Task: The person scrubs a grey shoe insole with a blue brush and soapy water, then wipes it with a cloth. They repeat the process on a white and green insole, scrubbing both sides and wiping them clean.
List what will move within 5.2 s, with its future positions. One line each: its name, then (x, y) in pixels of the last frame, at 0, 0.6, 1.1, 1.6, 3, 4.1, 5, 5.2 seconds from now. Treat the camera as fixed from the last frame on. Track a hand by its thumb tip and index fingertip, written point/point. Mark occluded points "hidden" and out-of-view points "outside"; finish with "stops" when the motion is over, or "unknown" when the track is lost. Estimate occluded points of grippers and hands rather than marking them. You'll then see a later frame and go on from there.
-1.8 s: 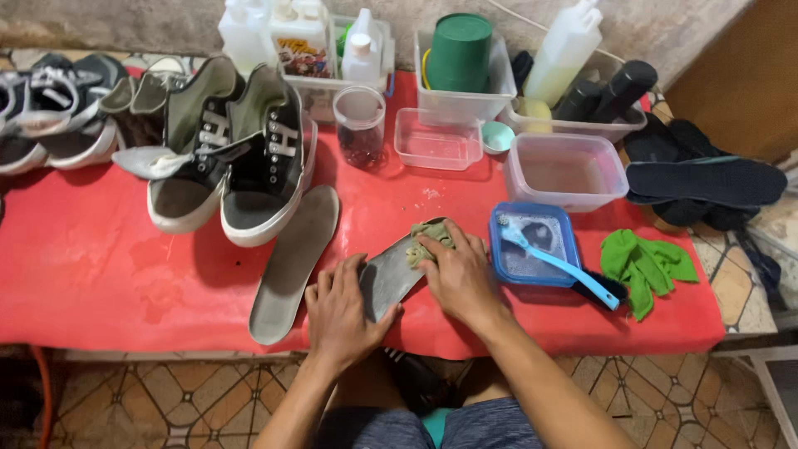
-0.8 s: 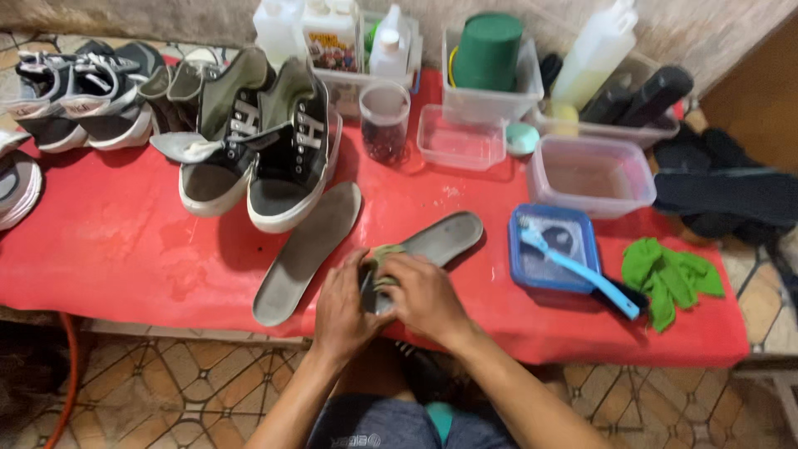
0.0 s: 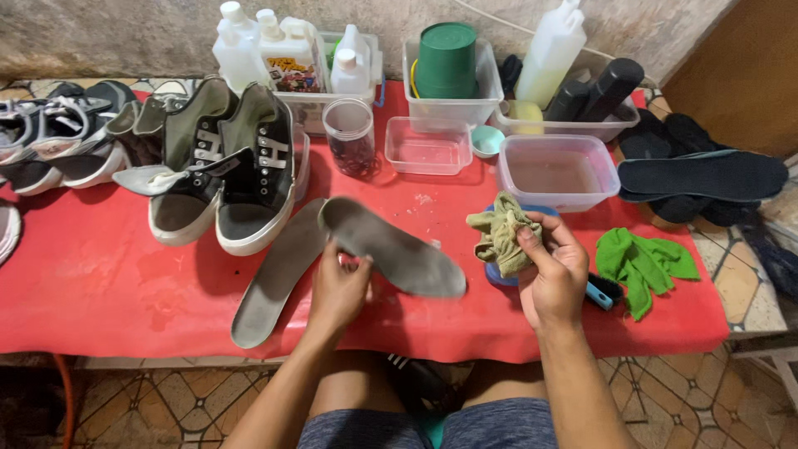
grey insole with white and green underside: (391, 251) (394, 272) (390, 273) (391, 273) (387, 275) (392, 274) (386, 268) (386, 270)
olive cloth: (503, 233) (437, 259) (423, 222) (420, 224) (409, 223) (498, 225) (599, 252) (599, 252)
light blue scrub brush: (591, 289) (591, 289) (591, 289) (591, 289) (591, 289) (591, 289) (538, 264) (542, 262)
left hand: (372, 261)/(357, 248) (387, 311)/(366, 264) (393, 311)/(355, 282) (393, 311)/(354, 281) (394, 312)/(355, 279) (382, 319)/(359, 274) (387, 316)/(358, 272) (390, 333)/(358, 272)
right hand: (523, 230)/(527, 215) (439, 259)/(443, 229) (436, 224)/(429, 213) (427, 229)/(423, 213) (432, 236)/(412, 220) (506, 219)/(499, 197) (571, 271)/(573, 252) (571, 264)/(565, 247)

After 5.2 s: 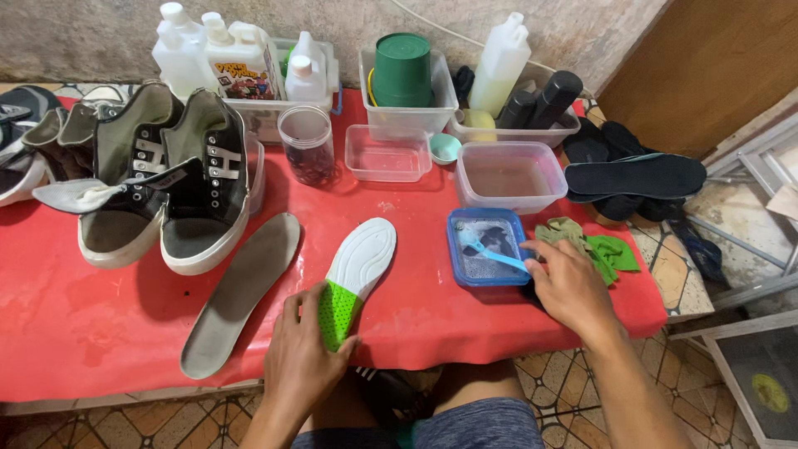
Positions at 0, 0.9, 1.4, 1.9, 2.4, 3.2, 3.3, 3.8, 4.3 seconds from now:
light blue scrub brush: (509, 261) (394, 304) (420, 262) (408, 252) (401, 289) (408, 294) (411, 292) (401, 306) (416, 289)
left hand: (359, 343)/(323, 283) (357, 326)/(325, 299) (357, 329)/(327, 298) (357, 327)/(328, 300) (355, 325)/(325, 301) (363, 308)/(328, 284) (363, 302)/(327, 286) (362, 303)/(325, 288) (357, 309)/(327, 296)
right hand: (530, 262)/(523, 247) (419, 320)/(409, 306) (424, 267)/(421, 268) (410, 250)/(408, 252) (413, 295)/(409, 290) (420, 315)/(408, 290) (421, 318)/(392, 271) (408, 316)/(381, 286) (422, 305)/(401, 272)

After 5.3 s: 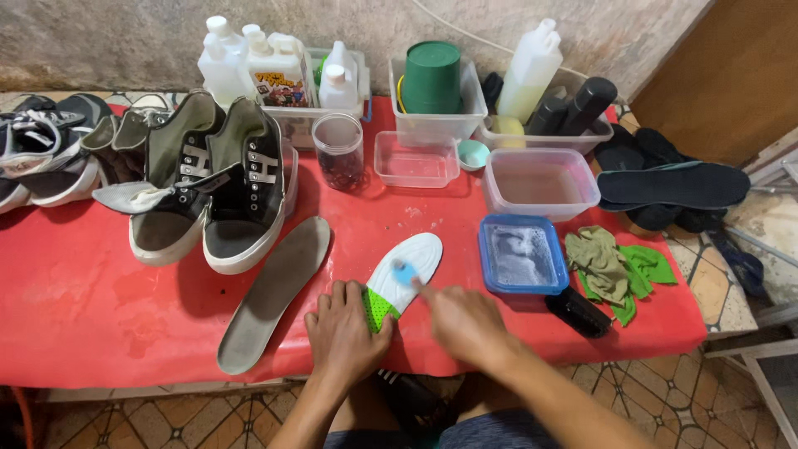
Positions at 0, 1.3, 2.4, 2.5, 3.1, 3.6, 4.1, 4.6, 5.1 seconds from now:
grey insole with white and green underside: (397, 278) (396, 279) (399, 280) (401, 285) (393, 294) (388, 295) stops
light blue scrub brush: (431, 294) (440, 293) (561, 216) (560, 197) (561, 187) (552, 269) (562, 261) (485, 287) (457, 282)
left hand: (390, 318)/(359, 302) (390, 317)/(360, 301) (386, 314)/(418, 270) (393, 316)/(412, 276) (405, 319)/(375, 284) (401, 323)/(369, 287) (409, 323)/(368, 283) (407, 317)/(370, 283) (407, 313)/(370, 285)
right hand: (447, 311)/(413, 277) (445, 300)/(421, 276) (560, 228)/(554, 207) (565, 205)/(552, 194) (569, 191)/(553, 177) (566, 278)/(553, 266) (576, 273)/(558, 256) (496, 297)/(476, 273) (474, 296)/(436, 261)

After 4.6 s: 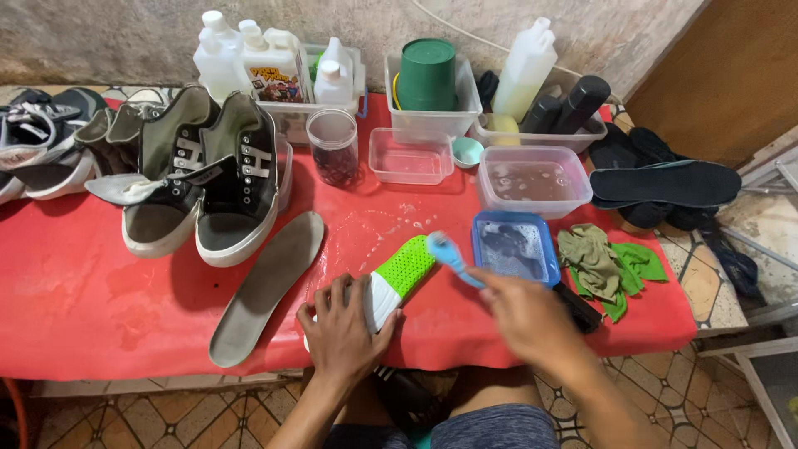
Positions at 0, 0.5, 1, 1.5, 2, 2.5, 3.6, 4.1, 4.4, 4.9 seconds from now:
light blue scrub brush: (476, 282) (449, 276) (436, 273) (424, 307) (438, 309) (458, 285) (451, 262) (411, 261) (397, 259) (402, 254)
left hand: (400, 311)/(363, 278) (399, 308)/(363, 279) (399, 309)/(362, 280) (396, 305)/(361, 279) (393, 289)/(378, 280) (391, 291)/(382, 290) (392, 312)/(372, 276) (394, 318)/(372, 281) stops
right hand: (487, 292)/(468, 268) (465, 291)/(429, 256) (432, 281)/(449, 278) (437, 319)/(398, 289) (449, 326)/(427, 291) (472, 301)/(441, 268) (461, 267)/(438, 245) (422, 271)/(398, 274) (403, 272)/(407, 270) (385, 264)/(408, 256)

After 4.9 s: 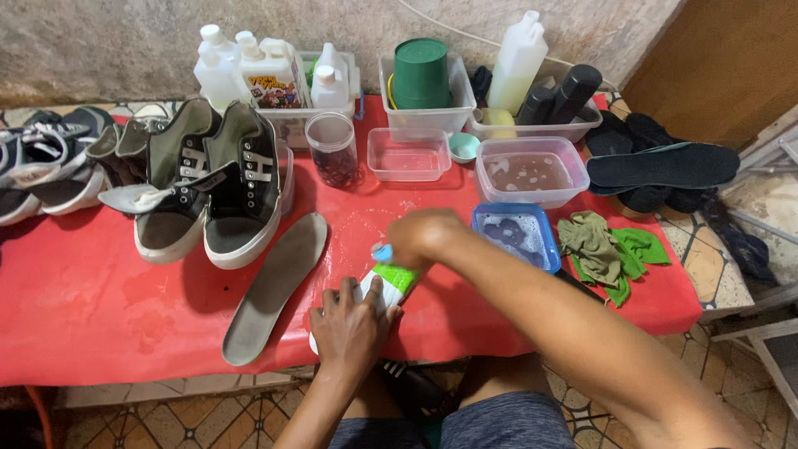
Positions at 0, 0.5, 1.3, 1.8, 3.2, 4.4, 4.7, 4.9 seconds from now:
olive cloth: (590, 246) (590, 246) (590, 246) (590, 246) (590, 246) (628, 221) (613, 217) (538, 223)
light blue scrub brush: (404, 249) (445, 271) (458, 281) (442, 297) (552, 185) (549, 170) stops
right hand: (388, 260)/(410, 252) (461, 281)/(423, 259) (470, 292)/(443, 260) (453, 306)/(429, 285) (603, 185)/(598, 166) (637, 204)/(667, 191) (645, 192)/(656, 173) (553, 208)/(562, 176)

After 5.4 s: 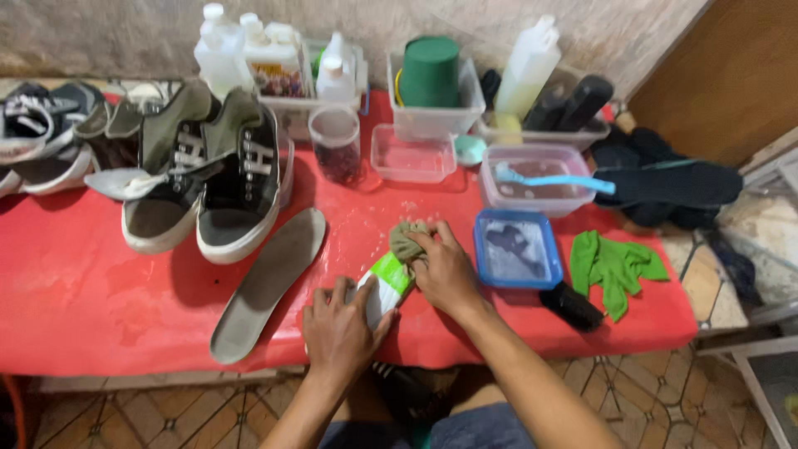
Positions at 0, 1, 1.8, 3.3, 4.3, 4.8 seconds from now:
olive cloth: (410, 242) (406, 299) (400, 315) (397, 272) (398, 254) (421, 246)
left hand: (398, 312)/(371, 277) (390, 323)/(362, 287) (381, 308)/(360, 272) (361, 338)/(343, 305) (361, 340)/(342, 310) (367, 340)/(338, 298)
right hand: (420, 260)/(406, 232) (405, 299)/(402, 284) (402, 312)/(398, 299) (397, 299)/(378, 267) (390, 295)/(373, 269) (421, 282)/(418, 231)

